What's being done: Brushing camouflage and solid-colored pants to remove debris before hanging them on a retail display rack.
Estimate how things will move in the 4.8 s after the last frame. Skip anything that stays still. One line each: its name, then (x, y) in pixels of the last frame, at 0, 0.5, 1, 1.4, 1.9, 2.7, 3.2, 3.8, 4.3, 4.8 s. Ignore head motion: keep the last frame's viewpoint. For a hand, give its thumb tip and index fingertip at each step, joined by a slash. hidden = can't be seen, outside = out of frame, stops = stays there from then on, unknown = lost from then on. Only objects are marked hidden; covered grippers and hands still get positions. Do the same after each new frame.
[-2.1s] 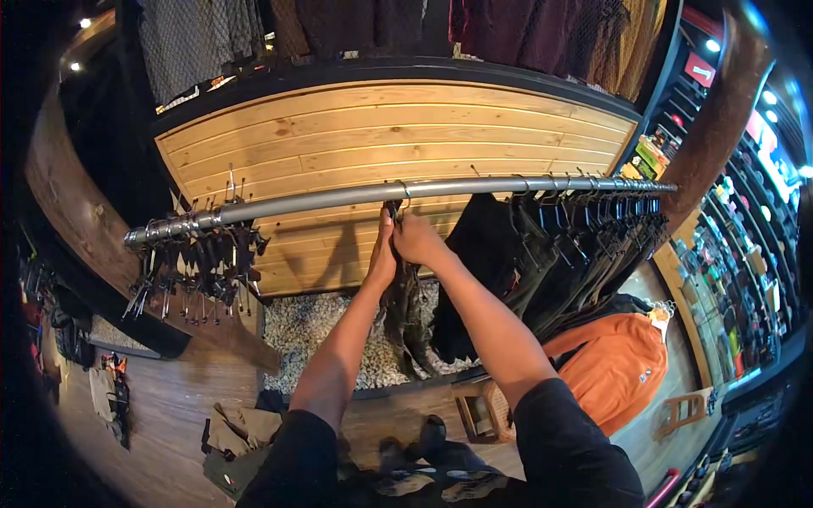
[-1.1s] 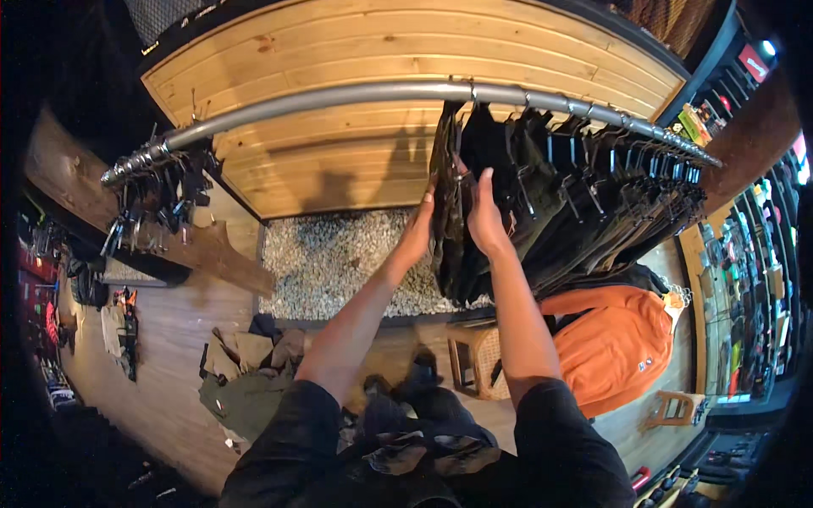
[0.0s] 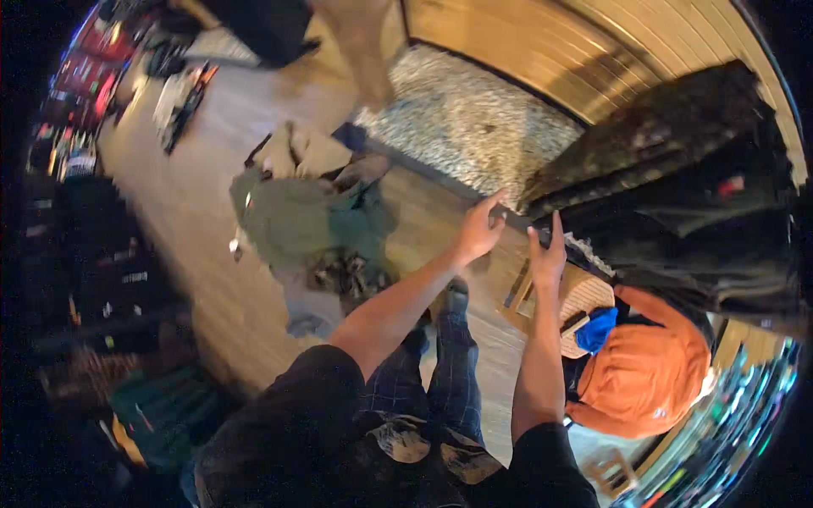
camouflage pants with elastic waistband: (346, 273) (346, 273) (340, 292) (335, 299) (270, 339) (331, 339) (361, 346) (264, 327) (303, 222) (357, 201)
left hand: (500, 217)/(501, 195) (323, 304)/(321, 293) (313, 330)/(312, 325) (320, 344)/(320, 339) (268, 348)/(247, 324) (274, 306)/(255, 294) (193, 320)/(202, 299) (117, 311)/(125, 260) (236, 93)/(256, 100) (231, 65)/(351, 60)
right hand: (535, 228)/(550, 218) (380, 269)/(379, 255) (332, 295)/(336, 281) (330, 298)/(331, 290) (264, 340)/(251, 321) (191, 413)/(180, 355) (599, 176)/(611, 165) (609, 214)/(582, 166) (352, 57)/(393, 32) (299, 116)/(370, 50)

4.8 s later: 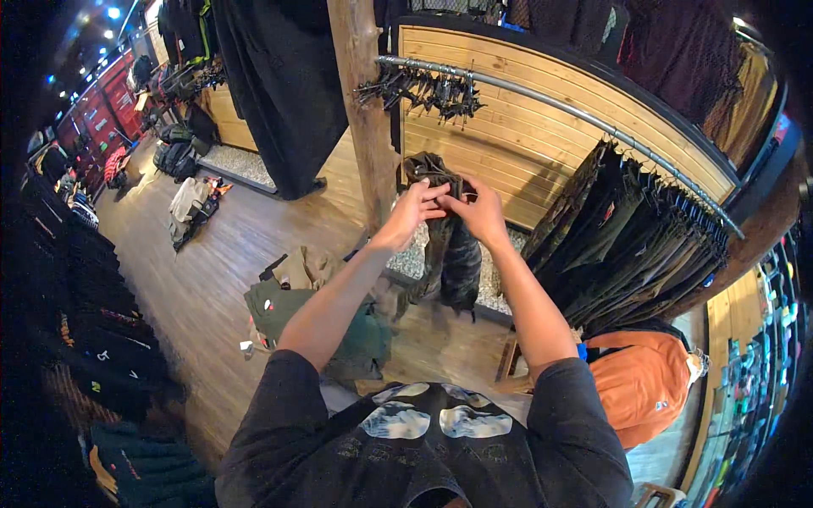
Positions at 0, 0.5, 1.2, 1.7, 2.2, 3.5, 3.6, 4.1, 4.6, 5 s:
camouflage pants with elastic waistband: (445, 235) (444, 254) (440, 262) (443, 246) (463, 224) (438, 174) (441, 174) (457, 180) (464, 185) (447, 177)
black clip hanger with metal hook: hidden hidden hidden hidden hidden (472, 110) (475, 107) (485, 115) (483, 117) (500, 119)
black clip hanger with metal hook: hidden hidden hidden hidden hidden (467, 105) (467, 105) (485, 106) (482, 106) (498, 106)
left hand: (422, 179)/(445, 188) (412, 224)/(407, 201) (426, 230)/(434, 174) (431, 204)/(433, 200) (448, 182)/(441, 181) (428, 149)/(425, 152) (427, 149)/(425, 152) (441, 155)/(437, 156) (444, 154)/(439, 156) (433, 145)/(431, 145)
right hand: (445, 198)/(456, 185) (477, 199)/(475, 189) (485, 204)/(481, 194) (499, 197)/(498, 191) (499, 172)/(496, 167) (476, 90)/(473, 95) (478, 90)/(474, 94) (490, 103)/(489, 107) (488, 90)/(490, 97) (502, 90)/(507, 94)

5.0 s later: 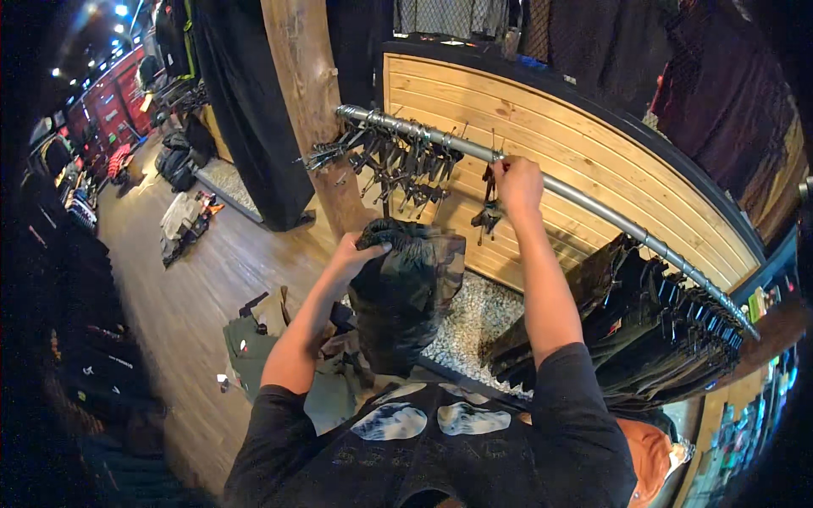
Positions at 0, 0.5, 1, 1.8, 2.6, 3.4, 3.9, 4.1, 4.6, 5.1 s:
camouflage pants with elastic waistband: (404, 290) (393, 275) (400, 280) (445, 310) (453, 329) (420, 311) (398, 305) (410, 293) (427, 306) (426, 336)
black clip hanger with metal hook: (490, 203) (508, 211) (487, 270) (481, 276) (485, 286) (493, 210) (476, 221) (452, 232) (434, 248) (424, 279)
black clip hanger with metal hook: (489, 185) (499, 193) (499, 193) (499, 193) (499, 193) (499, 200) stops
left hand: (388, 246)/(388, 242) (386, 244)/(382, 246) (390, 252)/(388, 253) (428, 287)/(434, 272) (435, 309)/(446, 280) (405, 293)/(406, 285) (387, 291)/(397, 271) (411, 277)/(422, 254) (416, 267)/(416, 252) (420, 307)/(415, 288)
right hand: (497, 162)/(505, 166) (520, 164)/(517, 171) (498, 237)/(502, 244) (521, 245)/(513, 251) (530, 255)/(527, 252) (510, 162)/(513, 169) (501, 175)/(501, 189) (492, 179)/(485, 193) (474, 198)/(470, 204) (398, 275)/(399, 257)

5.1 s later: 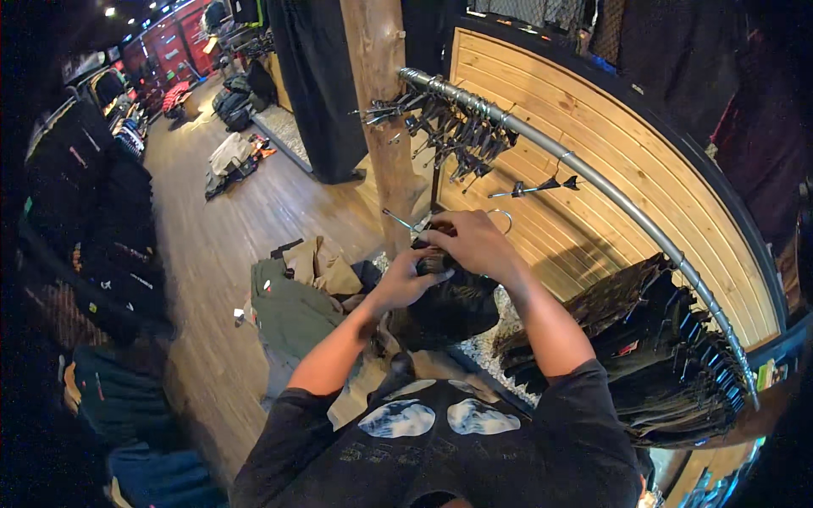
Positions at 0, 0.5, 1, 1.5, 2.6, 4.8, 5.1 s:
camouflage pants with elastic waistband: (445, 305) (408, 288) (402, 299) (403, 283) (414, 259) (380, 263) (400, 258)
black clip hanger with metal hook: (455, 246) (514, 235) (466, 262) (479, 233) (523, 206) (424, 191) (420, 201)
left hand: (445, 274)/(445, 255) (389, 257)/(389, 249) (381, 261)/(387, 247) (368, 238)/(362, 193) (335, 213)/(341, 181) (352, 186)/(347, 180) (378, 196)/(379, 185)
right hand: (430, 237)/(435, 220) (491, 217)/(488, 201) (434, 260)/(431, 241) (447, 213)/(460, 208) (504, 165)/(510, 166) (396, 182)/(409, 182) (390, 191)/(398, 188)

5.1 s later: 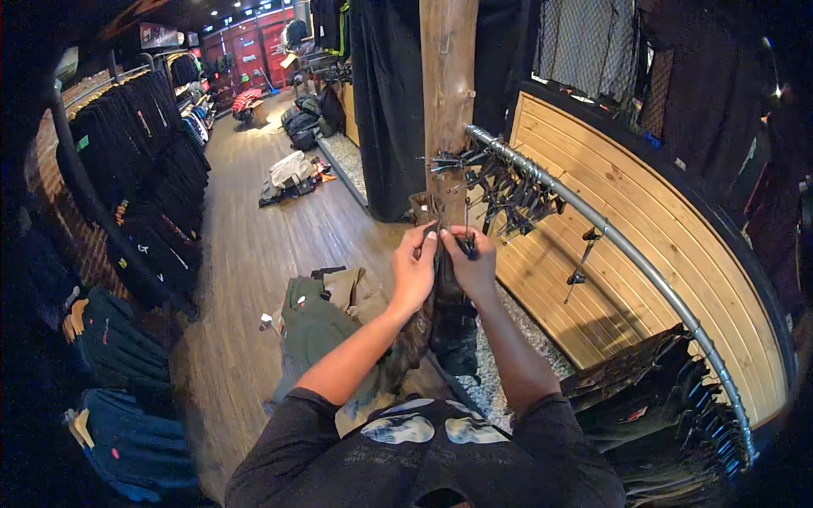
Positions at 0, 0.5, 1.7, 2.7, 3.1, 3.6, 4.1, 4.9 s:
camouflage pants with elastic waistband: (442, 295) (439, 298) (450, 298) (425, 293) (431, 293) (431, 291) (433, 292) (440, 282)
black clip hanger with metal hook: (469, 248) (463, 255) (523, 240) (468, 233) (456, 227) (453, 226) (465, 238) (455, 223)
left hand: (434, 236)/(436, 227) (429, 236)/(435, 227) (428, 240)/(432, 233) (432, 251)/(436, 245) (437, 253)/(439, 248) (443, 253)/(444, 247) (448, 253)/(451, 243) (419, 225)/(428, 225)
right hand: (445, 234)/(451, 233) (440, 241)/(445, 238) (500, 227)/(502, 234) (471, 236)/(465, 218) (459, 229)/(454, 212) (460, 227)/(452, 211) (450, 233)/(446, 216) (516, 258)/(510, 219)

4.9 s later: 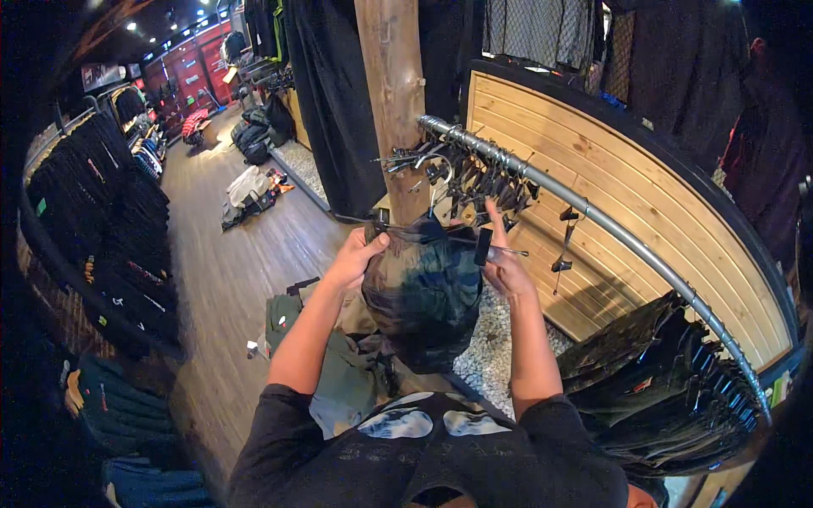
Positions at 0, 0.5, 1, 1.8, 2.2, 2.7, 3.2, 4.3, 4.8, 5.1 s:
camouflage pants with elastic waistband: (422, 295) (414, 301) (419, 301) (406, 309) (409, 312) (419, 311) (443, 315) (446, 310) (447, 306) (451, 305)
black clip hanger with metal hook: (428, 229) (422, 226) (417, 219) (400, 233) (398, 231) (400, 242) (405, 258) (423, 258) (426, 250) (429, 247)
left hand: (389, 237)/(399, 234) (381, 237)/(386, 240) (377, 234)/(376, 245) (364, 255)/(369, 257) (367, 255)/(372, 260) (367, 283)/(355, 272) (431, 253)/(433, 238) (431, 251)/(440, 237) (434, 251)/(437, 235) (445, 248)/(448, 232)
right hand: (500, 258)/(487, 215) (467, 256)/(471, 228) (478, 248)/(496, 233) (460, 254)/(460, 245) (451, 250)/(447, 245) (452, 250)/(451, 245) (454, 267)/(456, 252) (464, 270)/(473, 259) (466, 260)/(473, 250) (470, 251)/(474, 242)

